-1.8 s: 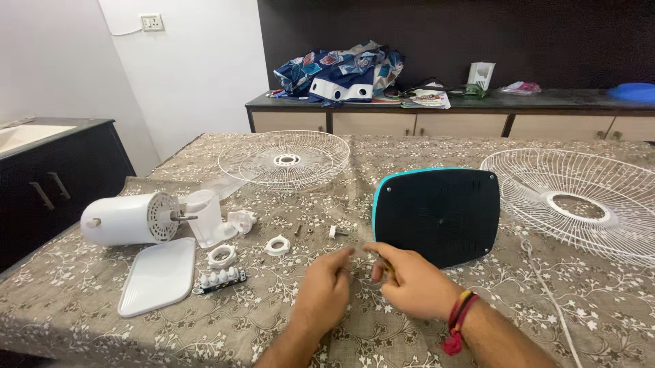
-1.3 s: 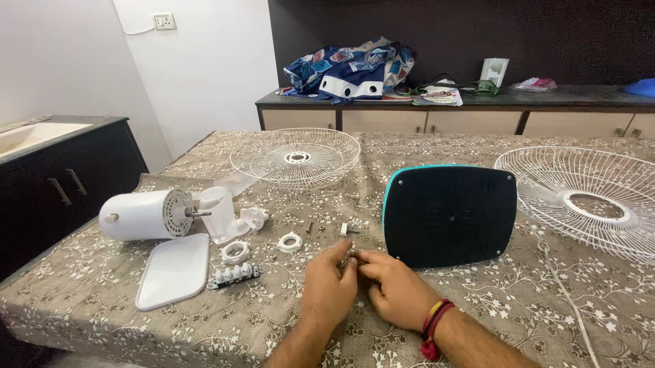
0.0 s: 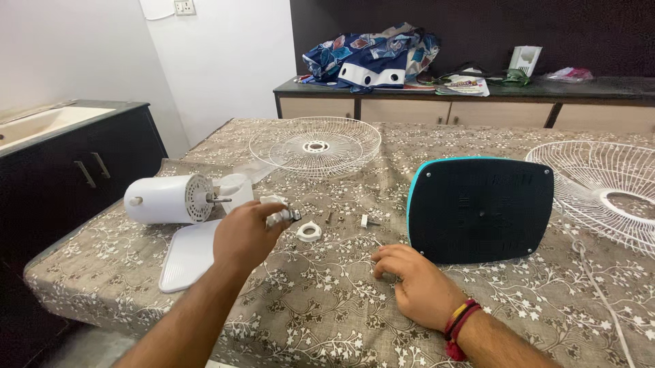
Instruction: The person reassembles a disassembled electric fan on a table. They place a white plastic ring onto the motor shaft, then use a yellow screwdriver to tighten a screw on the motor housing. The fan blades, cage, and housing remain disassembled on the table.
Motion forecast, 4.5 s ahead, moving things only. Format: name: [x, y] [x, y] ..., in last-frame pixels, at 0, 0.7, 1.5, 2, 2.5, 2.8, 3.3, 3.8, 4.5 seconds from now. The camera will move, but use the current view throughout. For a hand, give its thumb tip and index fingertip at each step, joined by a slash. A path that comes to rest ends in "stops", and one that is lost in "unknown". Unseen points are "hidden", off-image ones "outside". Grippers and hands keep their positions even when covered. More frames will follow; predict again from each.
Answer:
turquoise fan base: [480, 210] [480, 210] [507, 205] [499, 193] [506, 190] [503, 192] [510, 198] [507, 198] [598, 211]
black and white push-button switch: [281, 217] [314, 200] stops
yellow screwdriver: hidden hidden [374, 251] [370, 242] [348, 229] [351, 229] [352, 229] [353, 230] hidden
left hand: [286, 225]/[282, 210] [321, 240]/[324, 227] [367, 261]/[362, 242] [361, 262]/[380, 252] [368, 259]/[347, 231] [369, 261]/[349, 232] [368, 262]/[352, 235] [365, 262]/[352, 235] [373, 263]/[359, 233]
right hand: [403, 283]/[381, 278] [408, 278]/[381, 258] [411, 228]/[430, 194] [450, 222]/[517, 180] [525, 224]/[551, 186] [530, 229]/[608, 187] [431, 243]/[421, 200] [405, 226]/[410, 203] [451, 233]/[485, 211]

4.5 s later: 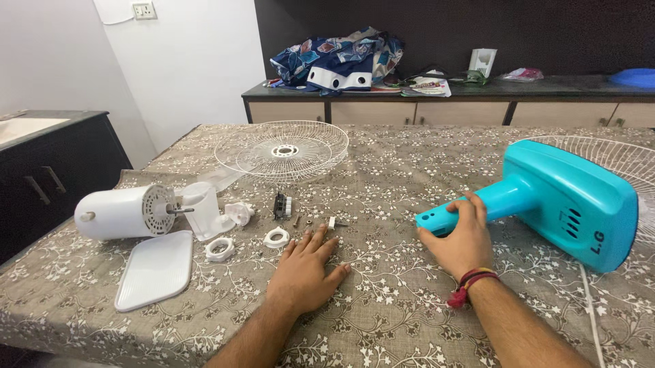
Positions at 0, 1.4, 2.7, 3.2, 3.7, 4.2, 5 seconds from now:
turquoise fan base: [553, 202] [518, 204] stops
yellow screwdriver: hidden [349, 239] [481, 255] stops
left hand: [346, 266]/[332, 237] [319, 258]/[322, 241] [251, 232]/[251, 225] [157, 190]/[180, 199] [183, 206]/[186, 215] [168, 212]/[181, 214] [173, 226]/[170, 217]
right hand: [422, 231]/[453, 208] [367, 251]/[357, 245] [381, 271]/[377, 262] stops

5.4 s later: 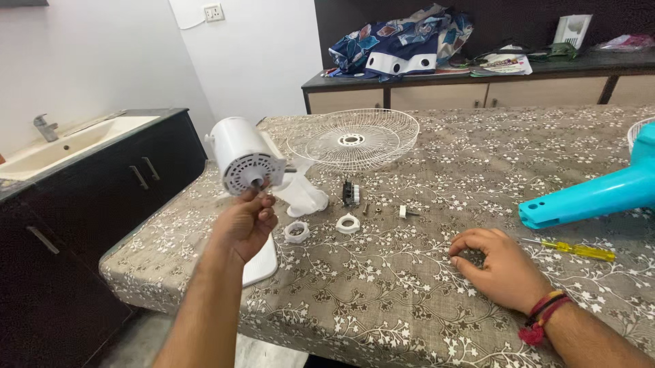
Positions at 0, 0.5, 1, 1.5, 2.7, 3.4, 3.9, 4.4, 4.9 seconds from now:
white fan motor: [246, 157] [318, 160] [433, 203] [444, 208] [451, 211] [457, 216] [458, 212] [457, 212] [450, 214]
left hand: [264, 195]/[268, 181] [334, 211]/[336, 194] [422, 256]/[431, 246] [433, 261]/[441, 252] [418, 248]/[413, 235] [415, 282]/[423, 230] [405, 258]/[411, 235] [410, 242]/[403, 224] [405, 243]/[398, 235]
right hand: [452, 261]/[452, 251] [453, 260]/[454, 248] [466, 244]/[460, 216] [472, 254]/[468, 236] [504, 229]/[505, 224] [446, 240]/[481, 199] [449, 229]/[483, 193] [459, 227]/[482, 197] [462, 229]/[469, 200]

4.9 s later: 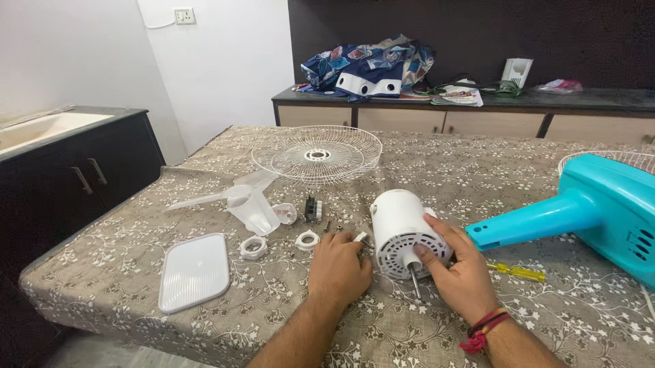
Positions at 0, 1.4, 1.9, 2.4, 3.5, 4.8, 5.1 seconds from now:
white plastic ring nut: [253, 247] [253, 247] [254, 241] [250, 243] [279, 252] [275, 260] [275, 260]
white plastic ring nut: [307, 240] [307, 240] [307, 240] [307, 240] [307, 240] [302, 201] [320, 240]
left hand: [364, 259]/[358, 251] [388, 276]/[381, 268] [268, 242]/[264, 234] [257, 248]/[243, 231] [297, 257]/[289, 246] [301, 208]/[302, 205] [321, 246]/[320, 247]
right hand: [417, 248]/[424, 220] [424, 265]/[424, 229] [444, 265]/[436, 228] stops

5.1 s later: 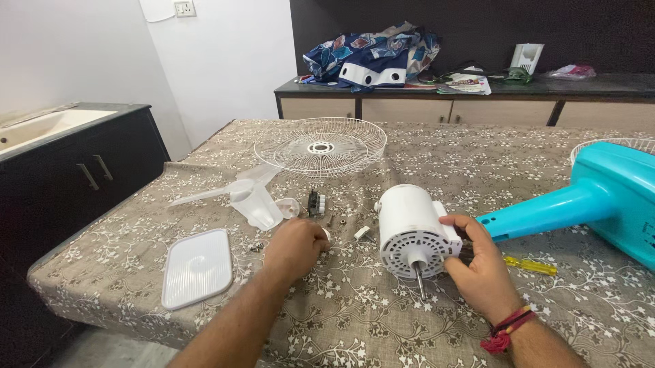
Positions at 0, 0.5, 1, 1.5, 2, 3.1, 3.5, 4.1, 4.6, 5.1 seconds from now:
white fan motor: [413, 230] [414, 230] [414, 231] [413, 230] [414, 230] [416, 231] [419, 225] [444, 211] [425, 219] [420, 221]
left hand: [327, 241]/[325, 242] [289, 220]/[288, 215] [328, 234]/[328, 229] [246, 253]/[250, 240] [254, 253]/[259, 241] [265, 246]/[264, 244] [266, 237]/[262, 237] [304, 233]/[306, 225] [322, 246]/[325, 238] [308, 238]/[312, 231]
right hand: [450, 260]/[443, 221] [449, 260]/[443, 221] [450, 260]/[443, 222] [447, 259]/[442, 220] [448, 261]/[441, 221] [422, 271]/[440, 217] [424, 258]/[447, 215] [459, 226]/[470, 218] [458, 231]/[461, 220] [450, 231]/[455, 220]

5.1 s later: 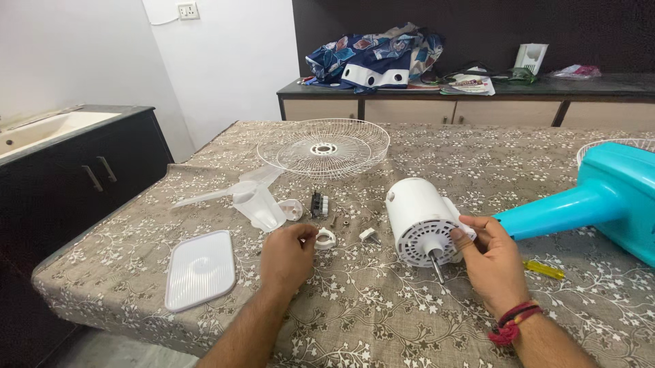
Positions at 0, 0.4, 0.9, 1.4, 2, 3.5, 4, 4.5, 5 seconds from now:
left hand: [311, 239]/[314, 232] [327, 241]/[324, 238] [322, 228]/[325, 229] [299, 241]/[298, 241] [284, 238]/[281, 238] [256, 251]/[262, 250] [258, 251]/[263, 251] [260, 247]/[264, 247] [258, 252]/[263, 250]
right hand: [454, 232]/[458, 221] [454, 232]/[458, 221] [453, 233]/[459, 223] [455, 232]/[460, 221] [455, 231]/[461, 221] [454, 233]/[459, 222] [453, 231]/[458, 221] [431, 245]/[443, 238] [381, 296]/[389, 293]

